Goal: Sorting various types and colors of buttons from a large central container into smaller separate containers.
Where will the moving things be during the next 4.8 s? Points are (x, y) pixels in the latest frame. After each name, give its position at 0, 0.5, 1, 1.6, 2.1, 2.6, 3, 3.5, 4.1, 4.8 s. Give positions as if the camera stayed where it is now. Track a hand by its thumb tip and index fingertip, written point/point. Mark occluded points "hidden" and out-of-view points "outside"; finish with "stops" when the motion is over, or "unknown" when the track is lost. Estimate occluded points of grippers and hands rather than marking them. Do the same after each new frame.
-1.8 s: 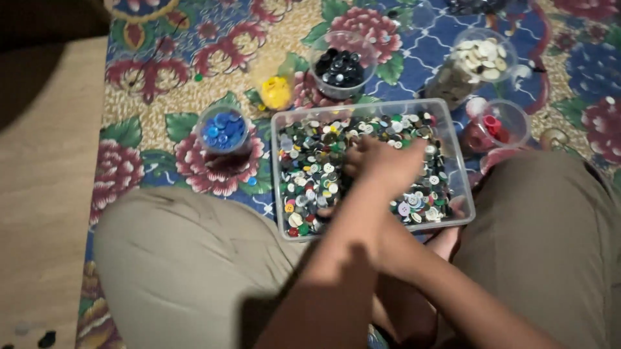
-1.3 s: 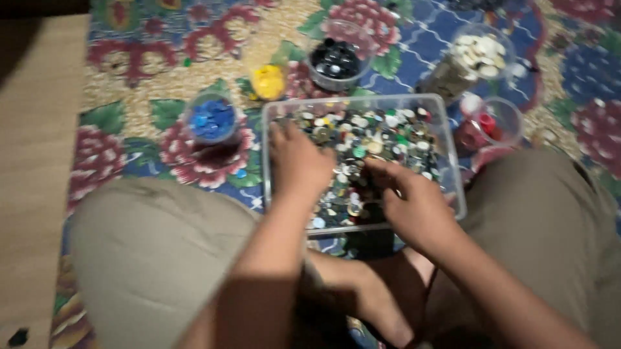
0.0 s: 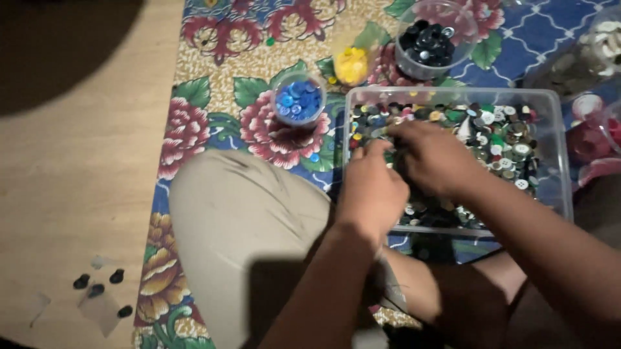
left hand: (385, 173)/(389, 150) (379, 182)/(384, 146) (381, 186)/(390, 152) (377, 191)/(391, 152) (415, 204)/(413, 167) (404, 194)/(417, 173) (403, 204)/(412, 195) (402, 201)/(412, 191) (399, 205)/(407, 184) (413, 218)/(417, 223)
right hand: (411, 156)/(390, 133) (482, 169)/(471, 143) (444, 144)/(444, 122) (508, 153)/(499, 128) (465, 169)/(438, 143) (476, 151)/(472, 137) (442, 180)/(429, 167) (446, 177)/(444, 161) (472, 186)/(485, 160) (473, 227)/(452, 231)

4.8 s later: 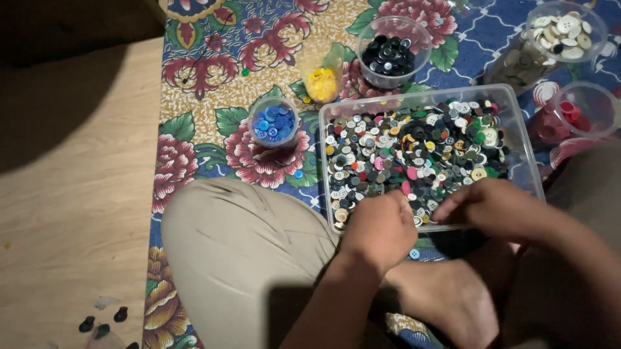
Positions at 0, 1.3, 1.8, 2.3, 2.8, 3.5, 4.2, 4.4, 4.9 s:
left hand: (398, 217)/(403, 222) (383, 212)/(388, 190) (381, 210)/(390, 188) (406, 212)/(406, 187) (401, 215)/(401, 200) (388, 216)/(389, 189) (383, 212)/(387, 187) (404, 216)/(406, 194) (405, 207)/(410, 206)
right hand: (460, 219)/(440, 225) (420, 157)/(424, 152) (471, 146)/(458, 147) (442, 191)/(421, 172) (449, 199)/(419, 178) (464, 187)/(466, 174) (474, 174)/(469, 164) (470, 154)/(476, 124) (485, 191)/(455, 165)

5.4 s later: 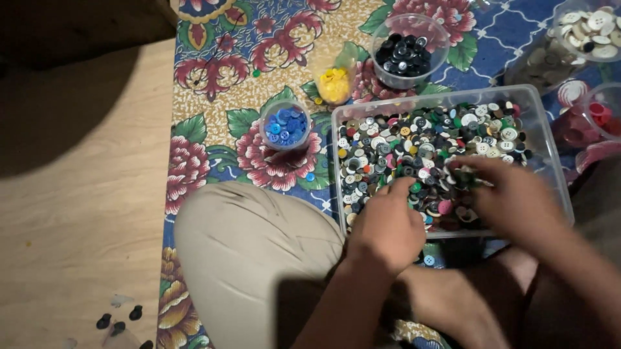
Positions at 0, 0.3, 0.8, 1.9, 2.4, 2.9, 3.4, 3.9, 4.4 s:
clear plastic tray of mixed buttons: (447, 162) (447, 162) (447, 162) (447, 162) (447, 162) (447, 162) (447, 162) (447, 162) (433, 168)
left hand: (406, 215)/(409, 181) (401, 215)/(405, 183) (416, 218)/(419, 199) (403, 222)/(400, 186) (402, 224)/(402, 189) (401, 225)/(405, 197) (406, 228)/(406, 202) (413, 234)/(413, 217) (405, 229)/(393, 207)
right hand: (488, 200)/(456, 167) (474, 180)/(482, 156) (479, 154)/(474, 142) (455, 178)/(457, 167) (458, 175)/(458, 159) (446, 178)/(440, 179) (472, 61)/(461, 60) (435, 192)/(437, 157) (425, 213)/(429, 182)

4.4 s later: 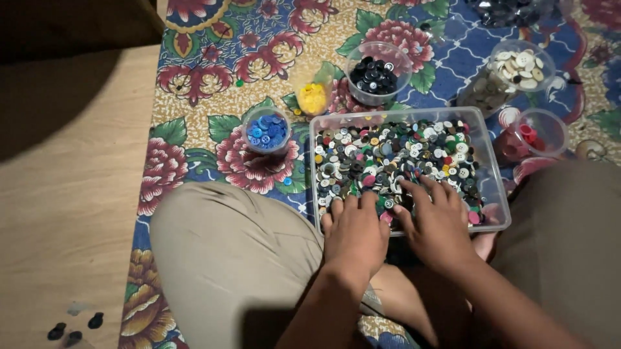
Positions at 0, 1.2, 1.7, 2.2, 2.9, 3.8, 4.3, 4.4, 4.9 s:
clear plastic tray of mixed buttons: (407, 172) (408, 169) (407, 170) (408, 168) (412, 168) (413, 159) (410, 159) (409, 160) (402, 155)
left hand: (384, 221)/(373, 203) (392, 238)/(381, 206) (389, 239)/(379, 209) (388, 237)/(378, 207) (379, 227)/(381, 226) (380, 209)/(388, 215) (378, 207)/(386, 210) (377, 208)/(385, 210) (376, 185)/(378, 191)
right hand: (399, 210)/(402, 184) (402, 207)/(407, 178) (411, 195)/(406, 182) (430, 195)/(412, 187) (412, 211)/(399, 208) (408, 189)/(403, 178) (410, 185)/(399, 169) (407, 188)/(399, 172) (414, 188)/(396, 174)

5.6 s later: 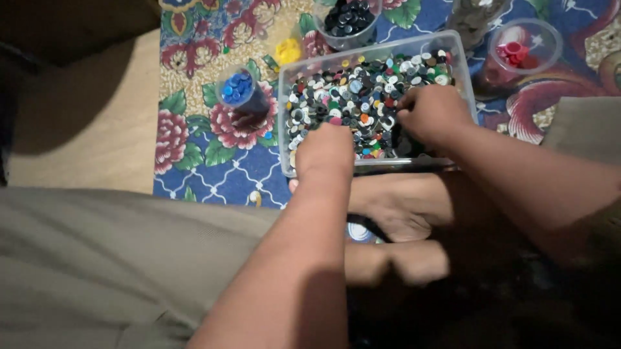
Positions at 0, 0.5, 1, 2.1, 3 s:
clear plastic tray of mixed buttons: (376, 106) (379, 97) (382, 89) (380, 110) (379, 103)
left hand: (329, 146)/(334, 150) (328, 135)/(336, 140) (339, 125)/(345, 133) (335, 177)/(345, 182) (358, 149)/(349, 118)
right hand: (404, 113)/(404, 110) (377, 117)/(396, 92) (387, 131)/(384, 104) (394, 155)/(385, 131) (387, 120)/(382, 104)

